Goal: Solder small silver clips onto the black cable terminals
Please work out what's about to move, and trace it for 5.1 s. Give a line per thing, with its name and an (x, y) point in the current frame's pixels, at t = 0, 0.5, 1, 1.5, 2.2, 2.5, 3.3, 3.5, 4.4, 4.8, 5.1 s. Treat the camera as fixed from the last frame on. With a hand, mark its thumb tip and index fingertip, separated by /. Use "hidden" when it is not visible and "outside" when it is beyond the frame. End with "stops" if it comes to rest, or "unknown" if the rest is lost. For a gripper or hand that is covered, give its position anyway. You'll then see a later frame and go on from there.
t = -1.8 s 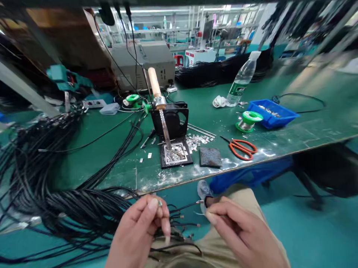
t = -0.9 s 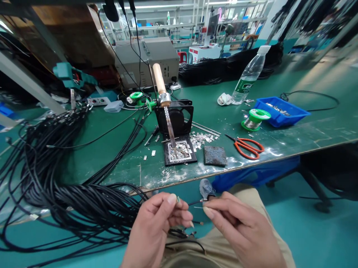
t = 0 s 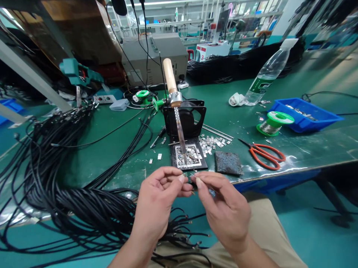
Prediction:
black cable with metal terminal: (185, 179) (185, 171) (184, 169) stops
short piece of solder wire: (194, 179) (192, 174) (191, 172) (191, 169) stops
left hand: (189, 175)/(183, 174) (187, 169)/(184, 170) (185, 167)/(183, 167) (185, 164)/(182, 164) (184, 163)/(181, 164) (184, 163)/(181, 164) (185, 164)/(182, 164) stops
right hand: (200, 181)/(197, 182) (198, 179)/(194, 180) (195, 176)/(193, 177) (196, 174)/(193, 175) (196, 173)/(192, 173) (195, 172)/(192, 173) (195, 171)/(192, 172) stops

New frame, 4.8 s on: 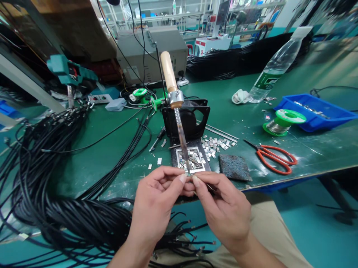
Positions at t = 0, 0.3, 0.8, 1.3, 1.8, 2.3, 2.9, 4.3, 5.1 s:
black cable with metal terminal: (187, 176) (187, 176) (187, 179) (186, 178) (187, 176) (186, 175) (186, 176) (189, 196) (208, 223)
short piece of solder wire: (192, 176) (193, 176) (194, 179) (194, 179) (193, 176) (192, 175) (193, 176) (223, 188) (225, 226)
left hand: (187, 173)/(186, 173) (187, 174)/(186, 174) (188, 177)/(186, 178) (188, 176)/(185, 177) (190, 174)/(185, 174) (190, 173)/(184, 174) (188, 175)/(185, 175) (191, 194)/(188, 196) (213, 221)/(206, 224)
right hand: (197, 178)/(193, 179) (197, 178)/(193, 179) (200, 182)/(196, 184) (199, 184)/(196, 185) (198, 180)/(195, 181) (197, 179)/(194, 180) (198, 180)/(196, 181) (228, 194)/(228, 195) (228, 233)/(228, 246)

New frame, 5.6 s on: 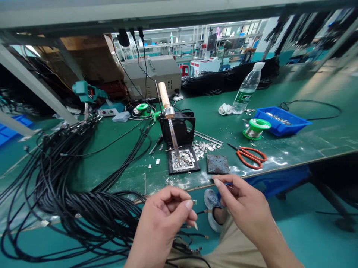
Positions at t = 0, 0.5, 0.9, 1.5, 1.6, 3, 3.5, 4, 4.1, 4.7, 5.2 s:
black cable with metal terminal: (193, 202) (202, 212) (200, 212) (203, 209) (203, 210) (98, 148) hidden hidden hidden hidden hidden
black cable with metal terminal: hidden hidden hidden hidden hidden hidden hidden hidden outside (203, 267) (192, 218)
short piece of solder wire: (223, 183) (220, 199) (214, 210) (205, 196) (212, 177) (255, 189) (263, 203) (247, 225) (244, 230) (218, 264) hidden
left hand: (195, 199)/(192, 204) (206, 208)/(200, 211) (208, 209)/(201, 212) (204, 198)/(200, 205) (206, 206)/(200, 211) (99, 150)/(101, 147) unknown
right hand: (215, 180)/(212, 181) (213, 197)/(214, 209) (200, 216)/(206, 218) (206, 192)/(207, 201) (211, 178)/(211, 183) (262, 189)/(255, 198) (271, 203)/(264, 217) (292, 253)/(284, 258) (294, 266)/(276, 259) outside/(212, 257) (207, 224)/(199, 219)

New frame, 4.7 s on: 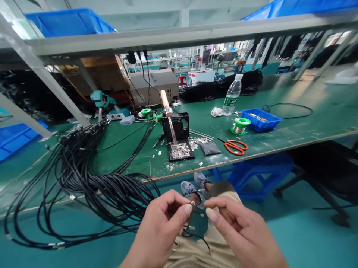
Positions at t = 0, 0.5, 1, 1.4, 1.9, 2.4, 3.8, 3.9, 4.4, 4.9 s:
black cable with metal terminal: (192, 204) (186, 182) (184, 182) (184, 181) (184, 178) (184, 178) (185, 177) (185, 177) (183, 173) (184, 174)
small silver clip: hidden hidden hidden hidden hidden hidden (200, 164) (201, 164) (189, 176) (188, 177)
left hand: (196, 202)/(191, 214) (186, 180)/(187, 191) (183, 181)/(186, 195) (183, 179)/(185, 193) (185, 173)/(184, 194) (186, 172)/(183, 196) (185, 175)/(185, 188) (185, 175)/(186, 186) (186, 169)/(186, 185) (189, 169)/(187, 186)
right hand: (207, 210)/(201, 209) (197, 186)/(192, 187) (187, 184)/(184, 189) (185, 177)/(184, 187) (188, 178)/(187, 180) (190, 180)/(186, 180) (202, 162)/(204, 167) (200, 163)/(203, 169) (187, 169)/(190, 185) (186, 173)/(189, 188)

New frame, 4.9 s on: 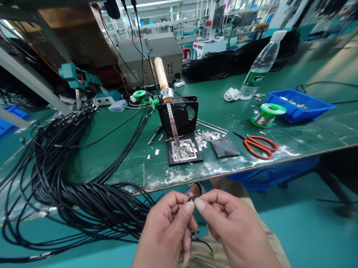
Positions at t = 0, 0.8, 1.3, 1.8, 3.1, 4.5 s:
dark gray cleaning pad: (224, 147) (224, 147) (224, 147) (224, 147) (224, 147) (189, 177)
black cable with metal terminal: (190, 197) (181, 191) (181, 189) (185, 189) (177, 177) (161, 185)
short piece of solder wire: hidden (197, 211) (204, 204) (190, 207) (208, 167) (207, 174)
small silver clip: (195, 201) (186, 198) (187, 195) (190, 195) (206, 163) hidden
left hand: (199, 197)/(194, 212) (191, 194)/(185, 203) (190, 190)/(185, 207) (195, 188)/(188, 205) (181, 170)/(178, 183) (169, 180)/(175, 175)
right hand: (193, 199)/(196, 214) (201, 209)/(197, 219) (210, 204)/(210, 210) (200, 212)/(194, 212) (211, 171)/(209, 173) (201, 174)/(204, 185)

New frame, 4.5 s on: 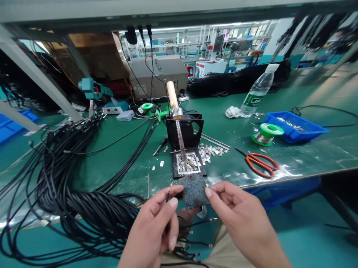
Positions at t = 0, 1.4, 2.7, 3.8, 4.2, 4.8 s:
dark gray cleaning pad: (194, 191) (187, 181) (189, 184) (235, 166) stops
black cable with metal terminal: (168, 197) (178, 209) (178, 211) (183, 212) (185, 208) (181, 201)
short piece of solder wire: (213, 189) (196, 186) (198, 185) hidden hidden (202, 223)
left hand: (177, 193)/(180, 188) (191, 210)/(188, 189) (185, 210)/(187, 189) (192, 209)/(198, 212) (200, 204)/(197, 208) (193, 199)/(192, 207)
right hand: (207, 188)/(209, 200) (194, 184)/(189, 192) (196, 183)/(191, 192) (207, 186)/(206, 186) (207, 187)/(208, 195) (208, 205)/(206, 221)

